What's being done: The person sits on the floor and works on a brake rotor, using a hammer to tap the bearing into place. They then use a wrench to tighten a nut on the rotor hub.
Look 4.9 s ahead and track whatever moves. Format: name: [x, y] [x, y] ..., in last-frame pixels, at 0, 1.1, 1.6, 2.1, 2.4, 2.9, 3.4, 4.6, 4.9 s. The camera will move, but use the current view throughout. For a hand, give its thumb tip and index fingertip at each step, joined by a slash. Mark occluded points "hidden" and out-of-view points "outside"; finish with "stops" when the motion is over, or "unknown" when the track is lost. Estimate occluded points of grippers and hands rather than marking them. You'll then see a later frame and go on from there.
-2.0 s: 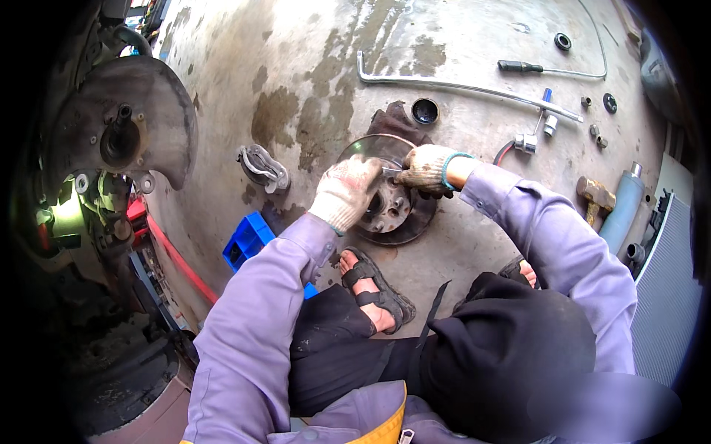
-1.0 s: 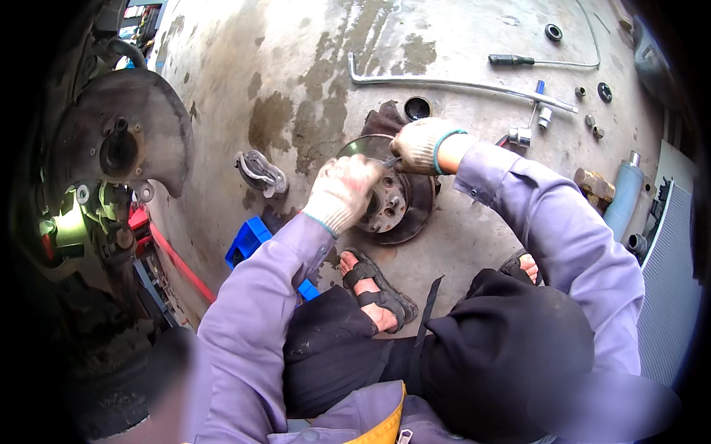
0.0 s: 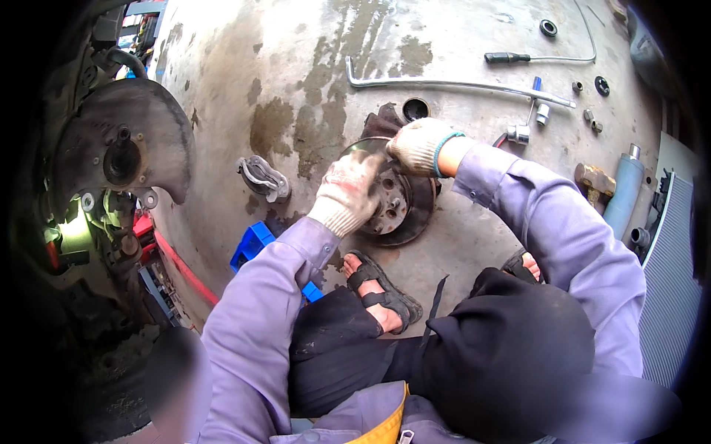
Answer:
silver combination wrench: [393, 159] hidden hidden hidden hidden hidden hidden [393, 127] [379, 128]
left hand: [379, 182]/[372, 159] [376, 183]/[372, 167] [376, 185]/[367, 165] [377, 179]/[365, 168] [367, 183]/[363, 171] [379, 173]/[363, 160] [378, 183]/[374, 169] [307, 236]/[298, 230] [313, 225]/[309, 222]
right hand: [399, 166]/[404, 155] [404, 149]/[402, 149] [389, 144]/[396, 142] [393, 144]/[398, 141] [391, 148]/[396, 146] [396, 147]/[400, 145] [397, 148]/[400, 145] [426, 106]/[428, 84] [450, 110]/[452, 105]

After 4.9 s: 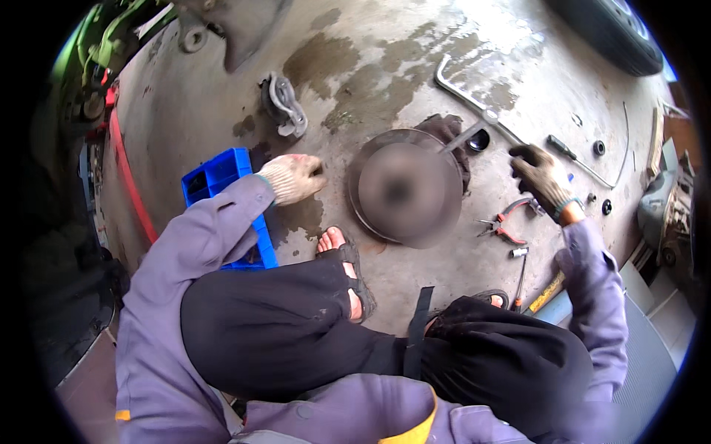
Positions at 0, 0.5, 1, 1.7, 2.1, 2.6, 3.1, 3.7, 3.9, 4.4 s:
brake rotor with wheel hub: [403, 185] [404, 186] [405, 186] [408, 187] [404, 188] [397, 189] [410, 203] [388, 335] [378, 385] [360, 443]
yellow-handled sledge hammer: [547, 294] [547, 294] [547, 294] [547, 294] [547, 294] [547, 290] [552, 294] [543, 401] [544, 433] outside
left hand: [319, 182]/[310, 176] [367, 174]/[382, 184] [366, 176]/[373, 184] [377, 203]/[383, 192] [373, 218]/[378, 208] [384, 223]/[366, 230] [413, 228]/[397, 247] [380, 340]/[389, 355] [381, 393]/[393, 405] outside
right hand: [512, 159]/[509, 154] [504, 230]/[501, 224] [503, 239]/[499, 234] [503, 257]/[500, 252] [514, 255]/[514, 252] [549, 271]/[550, 268] [532, 300]/[537, 303] [527, 419]/[533, 411] outside/[535, 441] outside/[591, 443]

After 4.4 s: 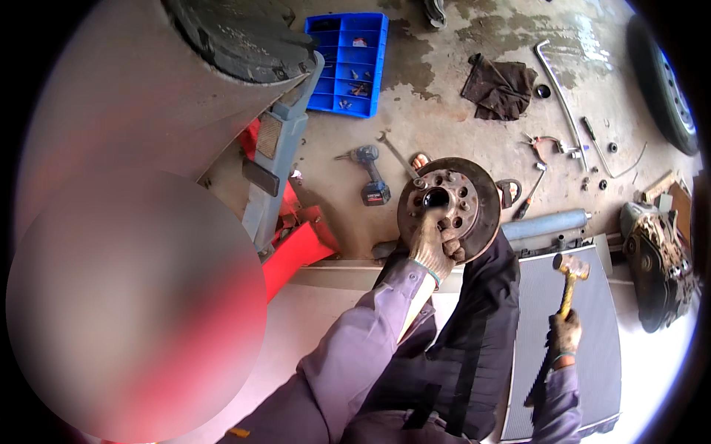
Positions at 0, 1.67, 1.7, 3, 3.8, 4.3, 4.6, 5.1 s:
brake rotor with wheel hub: [447, 210] [401, 216] [398, 213] [349, 130] [352, 116] [371, 109] [384, 116] [416, 149]
yellow-handled sledge hammer: [567, 300] [520, 204] [520, 205] [449, 73] [463, 142] [456, 129] stops
left hand: [440, 207]/[440, 223] [405, 213]/[420, 221] [403, 211]/[418, 219] [372, 129]/[380, 131] [339, 111]/[362, 119] [380, 110]/[394, 119] [401, 119]/[411, 130] [422, 137]/[430, 145]
right hand: [556, 316]/[559, 316] [529, 231]/[538, 235] [528, 234]/[537, 236] [462, 102]/[466, 95] [461, 149]/[468, 150] [412, 106]/[412, 106] [424, 114]/[417, 116] [448, 141]/[444, 145]

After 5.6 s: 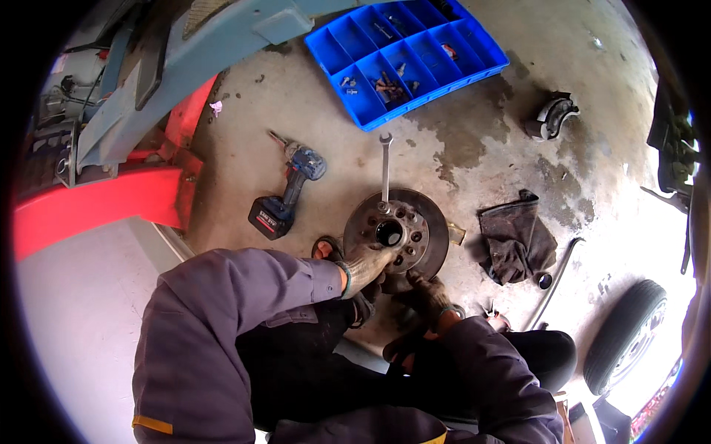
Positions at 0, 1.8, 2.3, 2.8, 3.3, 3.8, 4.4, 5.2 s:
brake rotor with wheel hub: [394, 238] [363, 219] stops
silver combination wrench: [386, 171] [424, 173] [450, 202] [432, 187] [411, 182] [400, 178] stops
steel lug nut: [383, 208] hidden hidden hidden hidden [365, 191] [360, 196] hidden
left hand: [402, 242]/[396, 258] [366, 204]/[373, 176] [355, 199]/[362, 165] [361, 218]/[365, 175] [374, 209]/[380, 175] [368, 210]/[374, 169] [369, 207]/[374, 161] [379, 195]/[376, 180]
right hand: [410, 269]/[408, 266] [385, 180]/[392, 186] [383, 179]/[386, 177] [386, 182]/[388, 186] [389, 186]/[396, 187] [392, 181]/[397, 189] [395, 179]/[397, 188] [395, 181]/[397, 179]

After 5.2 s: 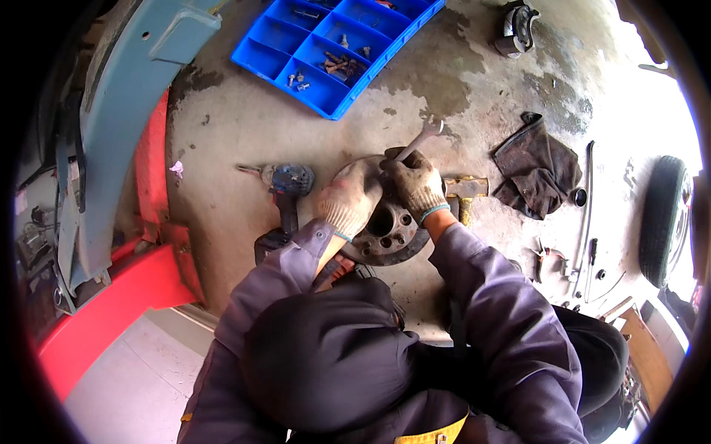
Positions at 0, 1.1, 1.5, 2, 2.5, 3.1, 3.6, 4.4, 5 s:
silver combination wrench: [405, 153] [398, 156] [396, 150] [398, 150] [397, 150] [380, 151] [372, 143] [370, 145] [365, 152]
left hand: [377, 183]/[366, 169] [370, 207]/[365, 175] [365, 202]/[354, 182] [373, 210]/[383, 172] [360, 181]/[349, 173] [350, 179]/[347, 168] [372, 203]/[361, 181] [374, 205]/[375, 178] [368, 205]/[357, 168]
right hand: [387, 161]/[388, 157] [395, 156]/[394, 154] [389, 154]/[387, 144] [392, 154]/[387, 146] [389, 149]/[398, 133] [372, 128]/[372, 134] [364, 126]/[366, 134] [363, 144]/[370, 147] [382, 215]/[370, 189]

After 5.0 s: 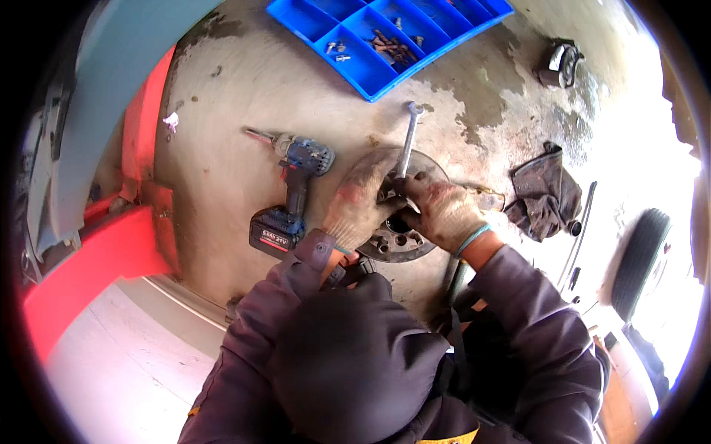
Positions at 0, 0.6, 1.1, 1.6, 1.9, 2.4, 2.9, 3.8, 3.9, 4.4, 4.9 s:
silver combination wrench: [408, 145] [422, 137] [415, 132] [412, 137] [414, 137] [411, 136] [413, 138] [406, 138] stops
left hand: [398, 200]/[397, 160] [427, 146]/[417, 134] [427, 147]/[419, 148] [427, 146]/[419, 148] [423, 145]/[418, 145] [424, 146]/[418, 146] [429, 144]/[423, 144] [415, 142]/[408, 146] [418, 143]/[410, 148] [422, 139]/[416, 148] [415, 140]/[410, 145]
right hand: [409, 213]/[401, 184] [416, 198]/[411, 180] [415, 195]/[428, 177] [399, 209]/[416, 150] [401, 208]/[409, 152] [409, 210]/[420, 170] [410, 213]/[417, 166] [406, 209]/[411, 180] [401, 205]/[407, 182] [396, 208]/[409, 178] [399, 185]/[411, 181]

